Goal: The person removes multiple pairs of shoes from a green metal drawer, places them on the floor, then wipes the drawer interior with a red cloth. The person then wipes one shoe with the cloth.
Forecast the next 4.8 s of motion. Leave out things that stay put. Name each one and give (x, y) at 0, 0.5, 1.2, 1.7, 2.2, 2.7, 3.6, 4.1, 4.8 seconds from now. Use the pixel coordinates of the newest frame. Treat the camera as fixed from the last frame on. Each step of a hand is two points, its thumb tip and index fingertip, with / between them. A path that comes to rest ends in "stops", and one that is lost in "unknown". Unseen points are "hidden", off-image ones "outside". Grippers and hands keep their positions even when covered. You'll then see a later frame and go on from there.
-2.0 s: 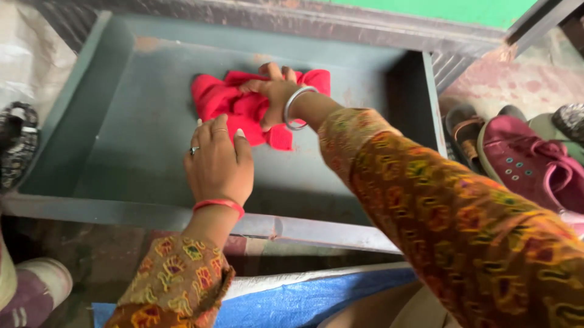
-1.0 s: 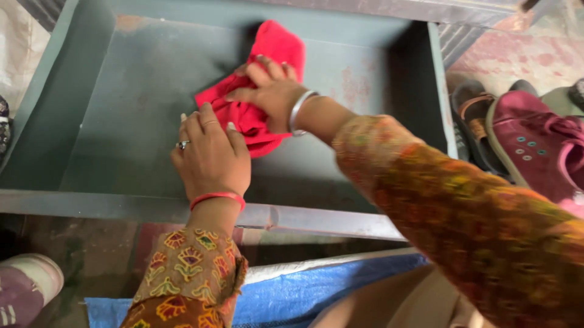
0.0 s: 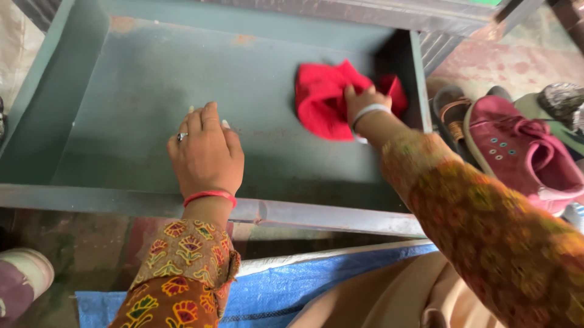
red cloth: (336, 100) (313, 88) (288, 118) (275, 126) (266, 129) (326, 176) (338, 178) (337, 182) (333, 143)
left hand: (224, 127)/(211, 107) (227, 123)/(215, 102) (227, 124)/(212, 104) (227, 125)/(212, 104) (229, 125)/(215, 106) (239, 132)/(221, 108) (297, 144)/(281, 120) (293, 141)/(280, 117) (291, 129)/(271, 108)
right hand: (354, 116)/(350, 85) (325, 96)/(340, 66) (319, 98)/(325, 61) (293, 146)/(277, 125) (289, 116)/(272, 115) (349, 186)/(333, 185) (378, 191)/(359, 169) (374, 193)/(358, 189) (358, 157)/(331, 137)

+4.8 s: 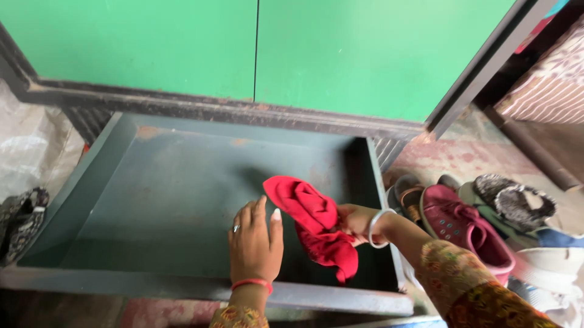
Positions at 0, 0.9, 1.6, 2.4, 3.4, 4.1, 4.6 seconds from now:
red cloth: (316, 223) (85, 259) (47, 236) (279, 225) (358, 256) (352, 244) (351, 243)
left hand: (277, 215)/(262, 197) (46, 227)/(38, 243) (24, 163)/(55, 165) (269, 235)/(253, 233) (275, 238)/(262, 241) (277, 234)/(262, 234) (278, 233)/(262, 235)
right hand: (337, 236)/(314, 219) (137, 245)/(164, 174) outside/(37, 180) (276, 254)/(269, 224) (381, 273)/(354, 267) (369, 268)/(342, 263) (359, 263)/(337, 257)

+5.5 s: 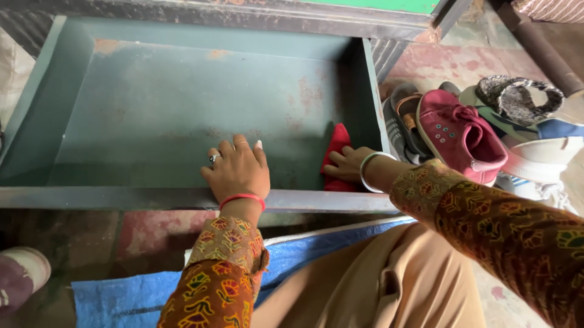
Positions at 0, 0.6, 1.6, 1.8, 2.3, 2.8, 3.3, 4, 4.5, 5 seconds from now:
red cloth: (338, 157) (339, 156) (340, 158) (342, 157) (314, 156) (107, 171) outside (67, 261) (180, 209) (272, 161)
left hand: (258, 147)/(240, 147) (258, 146)/(240, 146) (261, 148)/(240, 149) (261, 147)/(241, 144) (252, 135)/(233, 139) (62, 129)/(75, 136) outside outside (113, 209)/(100, 165) (187, 70)/(182, 57)
right hand: (349, 175)/(326, 167) (369, 186)/(327, 168) (355, 179)/(330, 164) (349, 175)/(326, 161) (301, 162)/(297, 154) (140, 187)/(124, 152) outside (14, 312)/(63, 257) (207, 109)/(188, 122) (294, 43)/(310, 49)

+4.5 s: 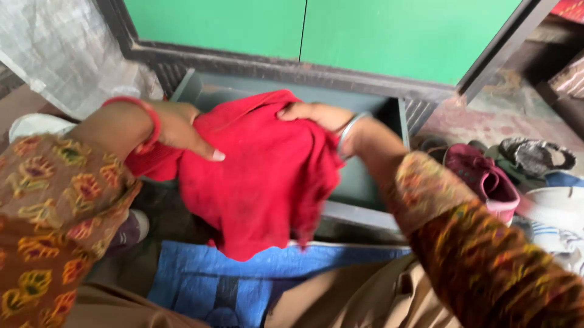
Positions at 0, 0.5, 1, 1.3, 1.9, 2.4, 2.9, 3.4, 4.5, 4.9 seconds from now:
red cloth: (255, 173) (311, 164) (299, 190) (307, 150) (239, 131) (220, 132) (230, 120) (273, 127) (222, 141) (261, 130)
left hand: (223, 164)/(213, 146) (269, 98)/(264, 92) (230, 159)/(219, 137) (217, 152)/(208, 134) (218, 138)/(194, 129) (221, 138)/(196, 128) (219, 142)/(196, 131) (218, 141)/(195, 132) stops
right hand: (284, 114)/(269, 123) (335, 87)/(345, 93) (274, 190)/(278, 170) (283, 152)/(296, 131) (209, 162)/(200, 140) (201, 159)/(190, 143) (188, 125)/(191, 104) (257, 117)/(267, 98) (223, 161)/(214, 162) (246, 124)/(248, 107)

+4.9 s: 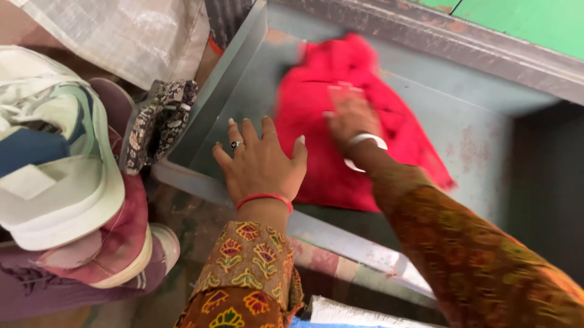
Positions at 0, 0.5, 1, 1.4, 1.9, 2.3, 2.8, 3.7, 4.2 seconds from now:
red cloth: (347, 128) (405, 160) (411, 160) (361, 107) (334, 86) (430, 136) (479, 176) (425, 214) (414, 233)
green metal drawer: (379, 146) (379, 146) (379, 146) (379, 146) (379, 146) (379, 146) (379, 146) (379, 146) (369, 170)
left hand: (298, 142)/(262, 119) (336, 149)/(306, 118) (346, 183)/(312, 111) (319, 153)/(315, 126) (340, 200)/(321, 129) (341, 192)/(322, 116) (341, 194)/(322, 123) (357, 189)/(327, 186) (331, 186)/(302, 162)
right hand: (327, 115)/(334, 87) (363, 177)/(379, 143) (403, 145)/(423, 114) (326, 106)/(328, 75) (296, 94)/(289, 69) (406, 120)/(411, 92) (478, 150)/(500, 129) (439, 224)/(464, 213) (396, 219)/(417, 214)

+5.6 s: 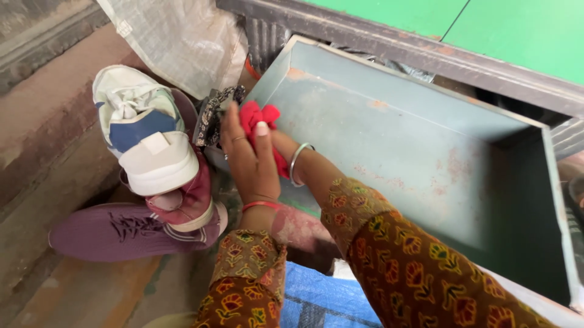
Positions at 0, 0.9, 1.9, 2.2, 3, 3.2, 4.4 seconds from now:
red cloth: (263, 132) (308, 250) (401, 269) (409, 263) (409, 263) (410, 263) (414, 258)
left hand: (260, 125)/(232, 104) (257, 193)/(246, 170) (374, 239)/(385, 222) (377, 232)/(391, 218) (379, 227)/(394, 220) (380, 227)/(396, 222) (370, 231)/(393, 225)
right hand: (252, 129)/(238, 142) (336, 235)/(372, 222) (428, 293)/(429, 235) (441, 288)/(438, 229) (443, 287)/(441, 227) (443, 283)/(441, 225) (437, 281)/(440, 230)

